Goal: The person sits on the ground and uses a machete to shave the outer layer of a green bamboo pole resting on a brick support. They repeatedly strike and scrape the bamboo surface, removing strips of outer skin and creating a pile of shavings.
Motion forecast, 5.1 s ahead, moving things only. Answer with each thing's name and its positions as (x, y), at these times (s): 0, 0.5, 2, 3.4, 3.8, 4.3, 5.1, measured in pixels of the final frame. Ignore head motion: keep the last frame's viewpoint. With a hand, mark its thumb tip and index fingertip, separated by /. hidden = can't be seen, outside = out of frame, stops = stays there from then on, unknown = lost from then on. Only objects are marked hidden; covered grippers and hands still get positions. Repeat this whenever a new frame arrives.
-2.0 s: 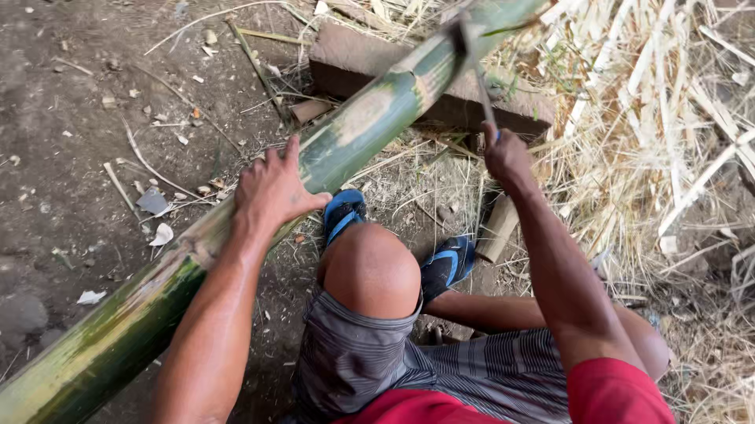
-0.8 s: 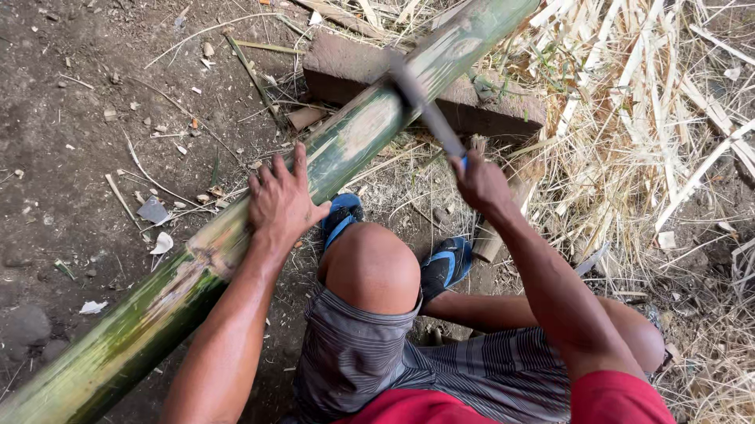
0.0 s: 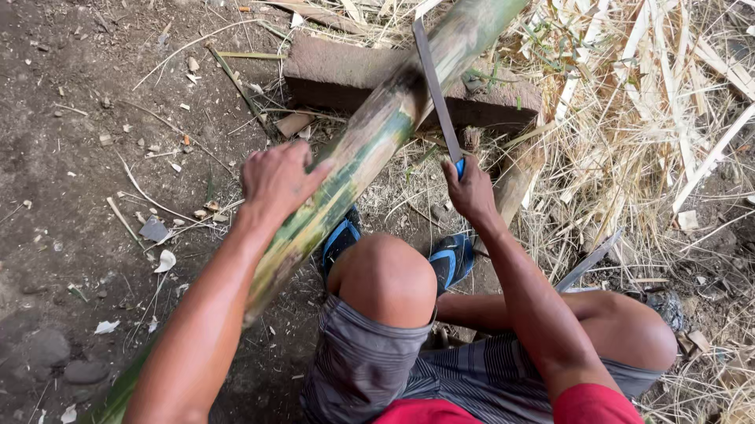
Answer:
machete with blue handle: (441, 108) (468, 96) (429, 98) (474, 27) (463, 28) (377, 82) (345, 92)
green bamboo pole: (313, 206) (356, 195) (272, 214) (280, 204) stops
left hand: (330, 169)/(303, 166) (418, 134)/(389, 102) (276, 258)/(234, 207) (297, 235)/(247, 192) stops
right hand: (447, 162)/(459, 174) (458, 155)/(467, 170) (431, 146)/(437, 150) (448, 63)/(453, 68) (422, 78)/(429, 80) (398, 107)/(404, 109) (378, 126)/(380, 123)

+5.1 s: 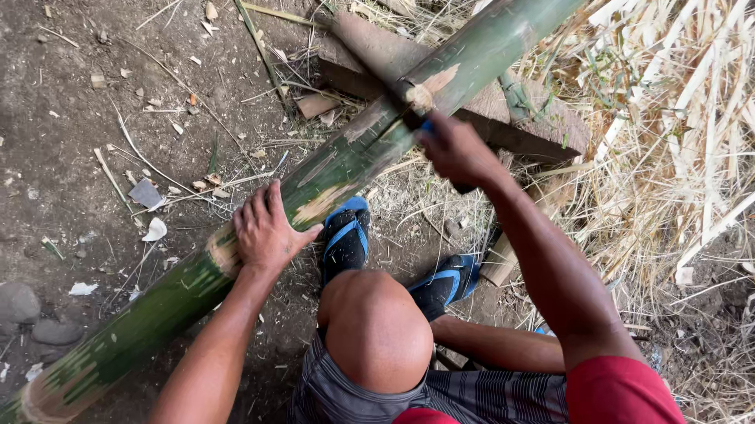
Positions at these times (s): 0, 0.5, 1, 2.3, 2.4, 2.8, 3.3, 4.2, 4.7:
machete with blue handle: (399, 97) (371, 109) (362, 123) (380, 170) (404, 153) (526, 107) (427, 150) (397, 194) (395, 193)
green bamboo pole: (301, 198) (299, 203) (281, 216) (297, 202) (298, 202) (290, 208) (298, 212) (304, 214) (294, 208)
left hand: (317, 231)/(272, 180) (320, 234)/(273, 183) (345, 177)/(320, 141) (311, 232)/(286, 162) (311, 231)/(284, 162) (312, 234)/(285, 168) (316, 240)/(292, 174) (329, 241)/(296, 177) (326, 229)/(292, 170)
right hand: (427, 141)/(428, 138) (394, 159)/(403, 145) (385, 162)/(400, 155) (422, 212)/(443, 203) (447, 199)/(464, 198) (520, 163)/(529, 178) (452, 206)/(472, 205) (451, 226)/(476, 225) (438, 225)/(466, 219)

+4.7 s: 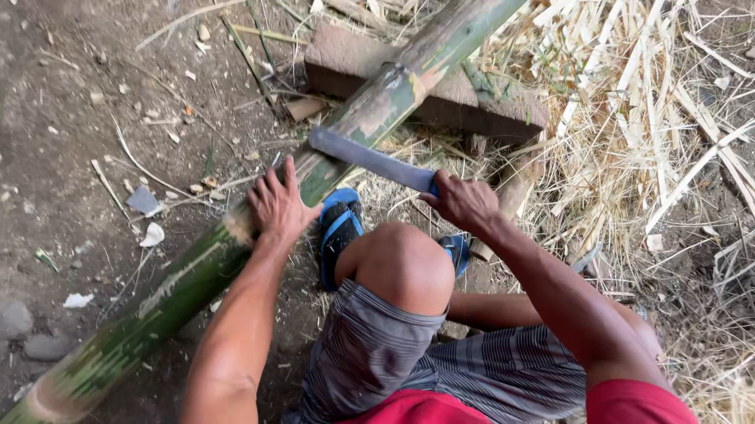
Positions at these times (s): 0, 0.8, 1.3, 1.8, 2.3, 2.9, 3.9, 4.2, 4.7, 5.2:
machete with blue handle: (383, 166) (458, 95) (458, 97) (429, 107) (443, 104) (387, 157) (442, 92) (387, 165) (426, 114) (387, 163)
left hand: (321, 209)/(284, 154) (319, 211)/(284, 153) (322, 212)/(288, 159) (327, 213)/(290, 161) (332, 212)/(290, 159) (330, 215)/(293, 159) (328, 201)/(290, 149) (332, 203)/(292, 152) (334, 204)/(295, 153) (337, 207)/(296, 155)
right hand: (427, 190)/(452, 183) (478, 139)/(497, 144) (471, 135)/(482, 147) (451, 146)/(469, 156) (472, 141)/(492, 151) (428, 189)/(455, 183) (452, 145)/(472, 137) (439, 172)/(459, 170) (460, 156)/(469, 154) (445, 179)/(457, 173)

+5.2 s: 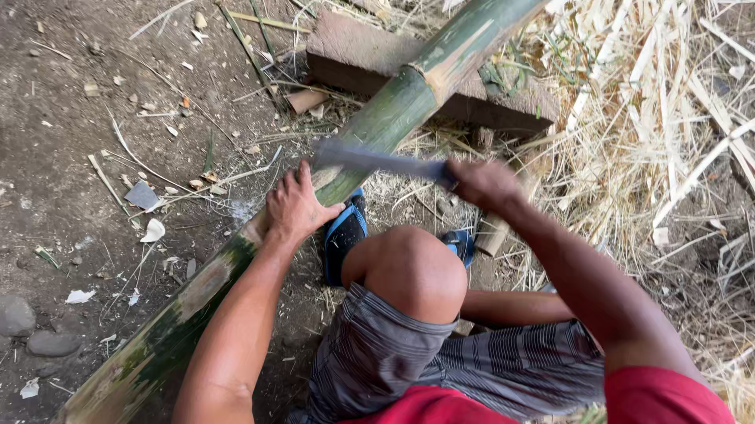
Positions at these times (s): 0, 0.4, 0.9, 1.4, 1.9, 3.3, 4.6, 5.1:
machete with blue handle: (392, 164) (388, 162) (397, 167) (445, 112) (388, 91) (448, 103) (417, 124) (430, 120)
green bamboo pole: (301, 198) (303, 197) (308, 199) (306, 199) (318, 195) (293, 191) (314, 193) (310, 190)
left hand: (341, 208)/(299, 156) (345, 214)/(304, 159) (348, 216)/(307, 162) (348, 214)/(308, 164) (325, 195)/(315, 165) (321, 203)/(286, 148) (324, 209)/(298, 148) (327, 206)/(297, 150)
right hand: (450, 180)/(463, 175) (447, 178)/(464, 177) (461, 156)/(482, 157) (474, 146)/(498, 147) (386, 160)/(417, 145) (482, 138)/(487, 160) (439, 182)/(456, 183) (469, 172)/(478, 167)

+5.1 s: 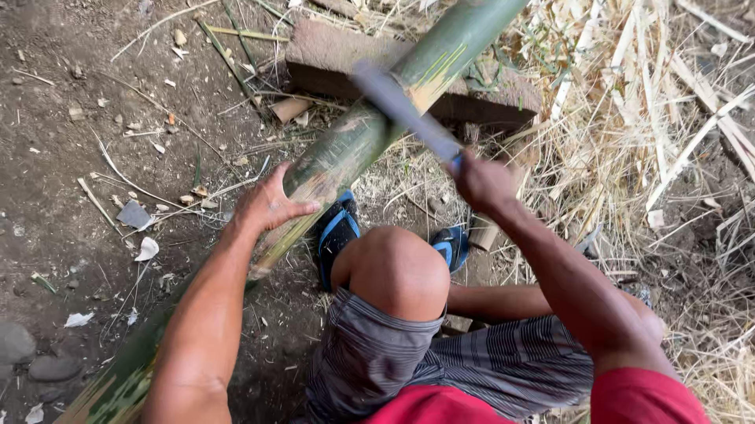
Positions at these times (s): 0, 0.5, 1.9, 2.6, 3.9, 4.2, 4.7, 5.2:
machete with blue handle: (415, 122) (365, 176) (456, 94) (374, 99) (469, 95) (406, 136) (419, 127) (483, 101)
left hand: (318, 214)/(286, 161) (320, 217)/(284, 166) (329, 221)/(291, 166) (305, 170)/(291, 164) (325, 223)/(289, 167) (322, 216)/(286, 162) stops
right hand: (457, 171)/(466, 166) (429, 189)/(450, 184) (466, 145)/(479, 154) (369, 161)/(392, 155) (474, 147)/(489, 157) (432, 194)/(445, 190) (459, 168)/(469, 174) (487, 151)/(493, 163)

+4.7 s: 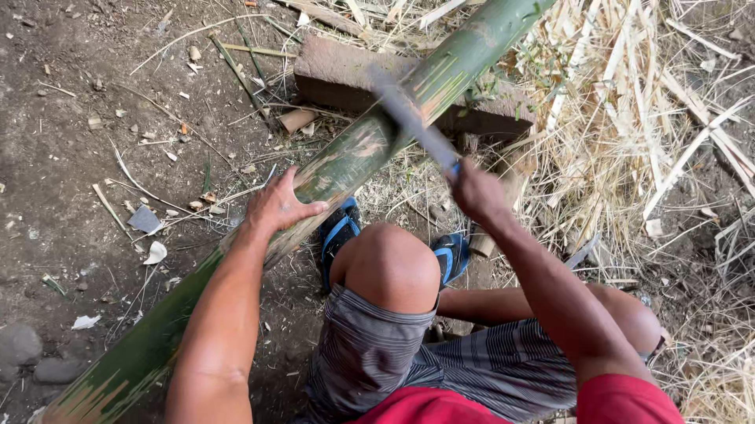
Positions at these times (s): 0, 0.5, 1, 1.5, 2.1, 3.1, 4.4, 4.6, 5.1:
machete with blue handle: (419, 127) (480, 101) (448, 96) (444, 112) (454, 53) (340, 86) (396, 81) (369, 82) (391, 99)
green bamboo pole: (301, 200) (298, 204) (296, 207) (300, 203) (347, 171) (299, 170) (325, 183) (302, 179) (282, 193)
left hand: (326, 210)/(292, 163) (324, 212)/(290, 163) (334, 217)/(296, 163) (334, 219)/(294, 169) (379, 117)/(354, 129) (298, 120)/(305, 165) (298, 158)/(293, 187) (306, 209)/(276, 155) (297, 220)/(263, 159)
right hand: (458, 165)/(468, 172) (485, 149)/(492, 161) (463, 135)/(483, 147) (481, 139)/(497, 149) (453, 106)/(467, 117) (370, 152)/(387, 143) (379, 151)/(384, 141) (358, 149)/(360, 143) (407, 137)/(411, 134)

